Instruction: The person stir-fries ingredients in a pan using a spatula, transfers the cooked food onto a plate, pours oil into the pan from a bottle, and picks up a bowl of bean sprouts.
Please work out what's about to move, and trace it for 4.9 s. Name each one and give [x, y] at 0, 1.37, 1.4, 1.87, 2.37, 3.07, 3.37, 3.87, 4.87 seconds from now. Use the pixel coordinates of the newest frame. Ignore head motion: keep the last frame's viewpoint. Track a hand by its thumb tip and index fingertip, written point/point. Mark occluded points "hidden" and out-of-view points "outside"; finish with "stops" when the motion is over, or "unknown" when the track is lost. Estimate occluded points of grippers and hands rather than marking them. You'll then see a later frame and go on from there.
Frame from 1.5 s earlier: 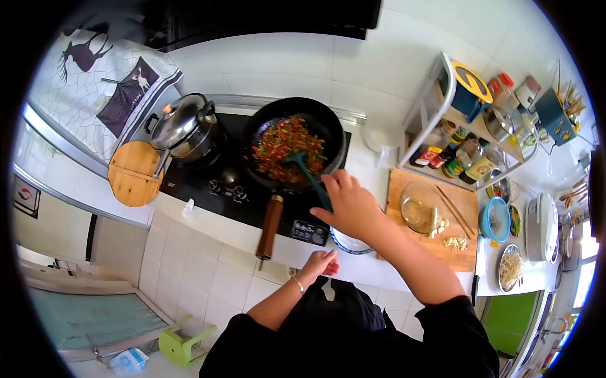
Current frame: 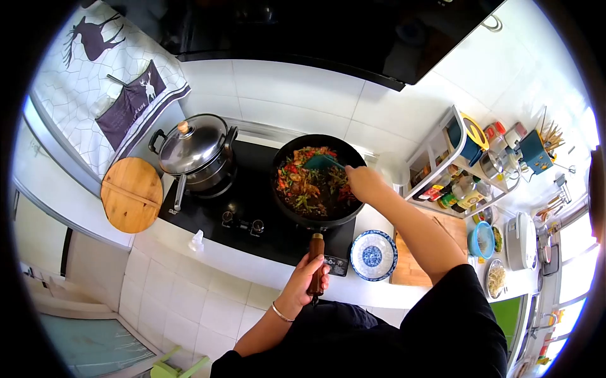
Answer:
green spatula: [333, 163] [347, 187] [343, 186] [363, 193] [364, 162] [368, 187] [332, 199] [366, 194] [364, 191]
left hand: [322, 257]/[321, 256] [320, 259]/[318, 260] [319, 259]/[318, 260] [319, 259]/[318, 259] [319, 258]/[318, 257] [318, 259]/[318, 258] [313, 256]/[316, 260] [260, 235]/[251, 235] [255, 233]/[256, 224]
right hand: [355, 183]/[353, 175] [362, 188]/[361, 195] [360, 188]/[359, 194] [387, 186]/[394, 188] [370, 162]/[376, 165] [387, 177]/[398, 176] [358, 188]/[373, 187] [392, 190]/[393, 188] [396, 189]/[395, 185]

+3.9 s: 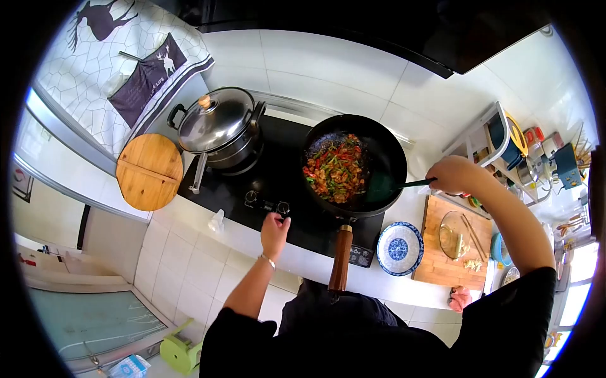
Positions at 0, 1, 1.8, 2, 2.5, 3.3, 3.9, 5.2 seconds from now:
blue and white patterned plate: [400, 249] [400, 249] [400, 249] [400, 249] [400, 249] [400, 249] [399, 249] [350, 174]
green spatula: [402, 185] [401, 180] [375, 165] [364, 160] [360, 158] [371, 165] [387, 172] [423, 156]
left hand: [289, 219]/[279, 218] [283, 216]/[285, 206] [351, 255]/[349, 255] [348, 254]/[346, 255] [347, 255]/[345, 256] [343, 260]/[351, 260] [386, 268]/[376, 256] [325, 192]/[321, 174]
right hand: [434, 188]/[434, 185] [438, 186]/[437, 182] [394, 164]/[391, 159] [386, 158]/[383, 154] [385, 157]/[383, 151] [405, 170]/[402, 165] [421, 185]/[418, 180] [468, 160]/[464, 154]

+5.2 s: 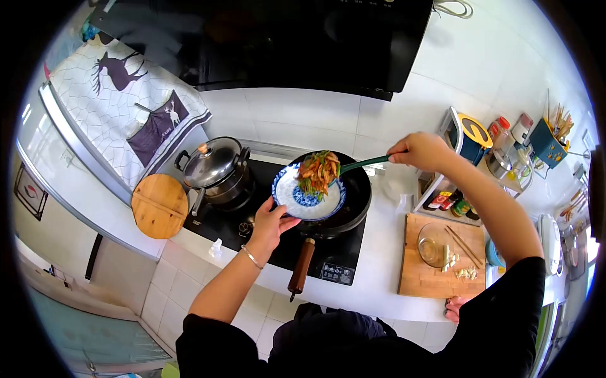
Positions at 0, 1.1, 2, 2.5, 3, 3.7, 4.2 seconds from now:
blue and white patterned plate: [308, 193] [275, 196] [247, 212] [250, 208] [258, 196] [302, 187] [258, 202]
green spatula: [354, 165] [358, 164] [332, 178] [327, 182] [343, 172] [330, 139] [360, 176]
left hand: [286, 206]/[285, 195] [258, 219]/[254, 206] [229, 244]/[226, 233] [231, 239]/[228, 228] [238, 221]/[236, 208] [280, 208]/[279, 195] [241, 231]/[237, 219]
right hand: [393, 158]/[394, 157] [399, 160]/[402, 161] [354, 170]/[351, 169] [352, 177]/[349, 175] [381, 169]/[377, 166] [378, 121]/[372, 112] [387, 161]/[386, 159]

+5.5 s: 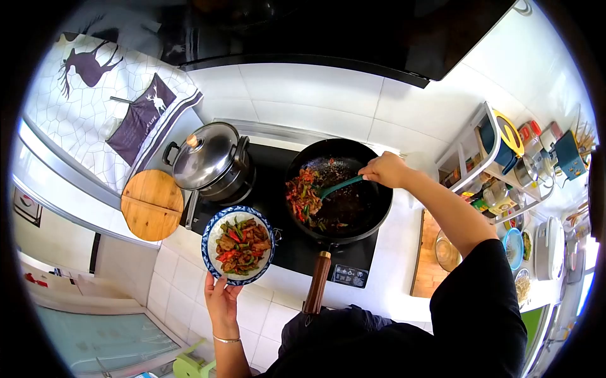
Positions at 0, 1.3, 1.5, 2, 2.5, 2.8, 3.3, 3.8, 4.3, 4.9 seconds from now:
blue and white patterned plate: [238, 246] [325, 200] [318, 200] [246, 238] [242, 243] [246, 239] [244, 241] [243, 241] [241, 245] [250, 231]
green spatula: [336, 187] [372, 143] [372, 153] [369, 173] [331, 166] [334, 183] [355, 192] [334, 189] [330, 185] [354, 173]
left hand: [225, 275]/[221, 263] [296, 224]/[293, 206] [291, 227]/[289, 208] [230, 268]/[223, 252] [225, 275]/[219, 260] [227, 272]/[222, 256] [226, 273]/[222, 257] [226, 274]/[221, 259] [225, 277]/[220, 261] [230, 260]/[225, 243]
right hand: [365, 178]/[362, 175] [461, 143]/[448, 132] [446, 152]/[440, 142] [403, 162]/[404, 163] [356, 155]/[356, 153] [360, 169]/[362, 166] [387, 178]/[387, 176] [364, 179]/[363, 177] [364, 177]/[361, 175] [397, 173]/[395, 169]

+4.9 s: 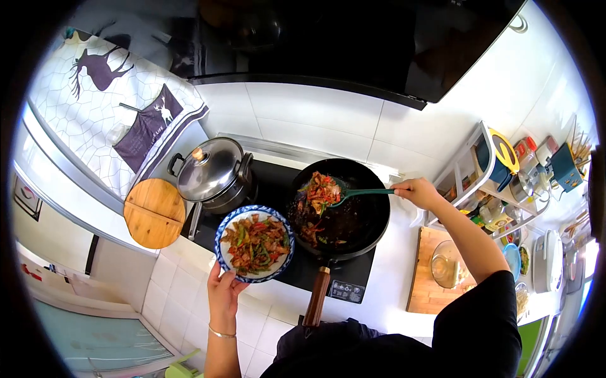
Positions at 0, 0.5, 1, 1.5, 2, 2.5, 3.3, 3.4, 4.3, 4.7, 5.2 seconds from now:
blue and white patterned plate: [254, 244] [328, 205] [334, 215] [322, 211] [318, 239] [399, 300] [388, 295] stops
green spatula: [354, 192] [381, 181] [386, 166] [384, 158] [386, 166] [389, 201] [376, 197] [366, 190] [326, 204] [353, 220] [401, 286]
black wok with wooden handle: [339, 209] [339, 209] [339, 209] [339, 209] [339, 209] [339, 209] [339, 209] [339, 209] [330, 212] [335, 214] [369, 240]
left hand: [233, 271]/[229, 255] [304, 229]/[300, 210] [308, 237]/[306, 220] [296, 237]/[292, 218] [286, 268]/[282, 243] [377, 317]/[377, 303] [371, 308]/[369, 309] [362, 309]/[363, 311] [301, 284]/[301, 288] [307, 300]/[301, 296] [333, 343]/[326, 340]
right hand: [395, 192]/[393, 189] [429, 165]/[426, 162] [440, 143]/[439, 137] [452, 158]/[450, 149] [439, 186]/[434, 175] [428, 216]/[421, 211] [414, 212]/[410, 209] [400, 209]/[399, 204] [349, 224]/[353, 218] [389, 237]/[384, 228] [448, 298]/[435, 286]

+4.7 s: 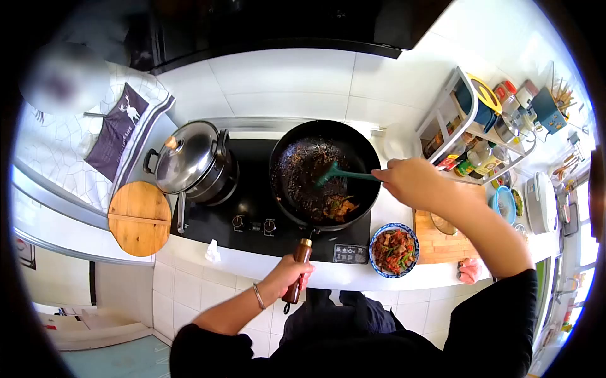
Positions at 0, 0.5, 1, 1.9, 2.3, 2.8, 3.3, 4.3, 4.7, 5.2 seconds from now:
green spatula: [347, 174] [410, 235] [441, 243] [436, 265] [433, 262] [440, 268] [439, 266] [438, 266] [443, 269] [450, 272]
black wok with wooden handle: [325, 175] [367, 195] [395, 208] [393, 213] [389, 214] [395, 219] [398, 221] [399, 224] [404, 224] [407, 223]
left hand: [314, 269]/[307, 267] [352, 309]/[344, 307] [382, 312]/[376, 311] [379, 312]/[372, 310] [375, 312]/[368, 311] [364, 308]/[359, 305] stops
right hand: [389, 186]/[381, 177] [458, 241]/[443, 230] [470, 257]/[461, 247] [463, 283]/[454, 271] [454, 285]/[449, 270] [463, 284]/[454, 271] [457, 287]/[451, 271] [453, 288]/[448, 271] [458, 286]/[453, 272] [464, 292]/[460, 276]

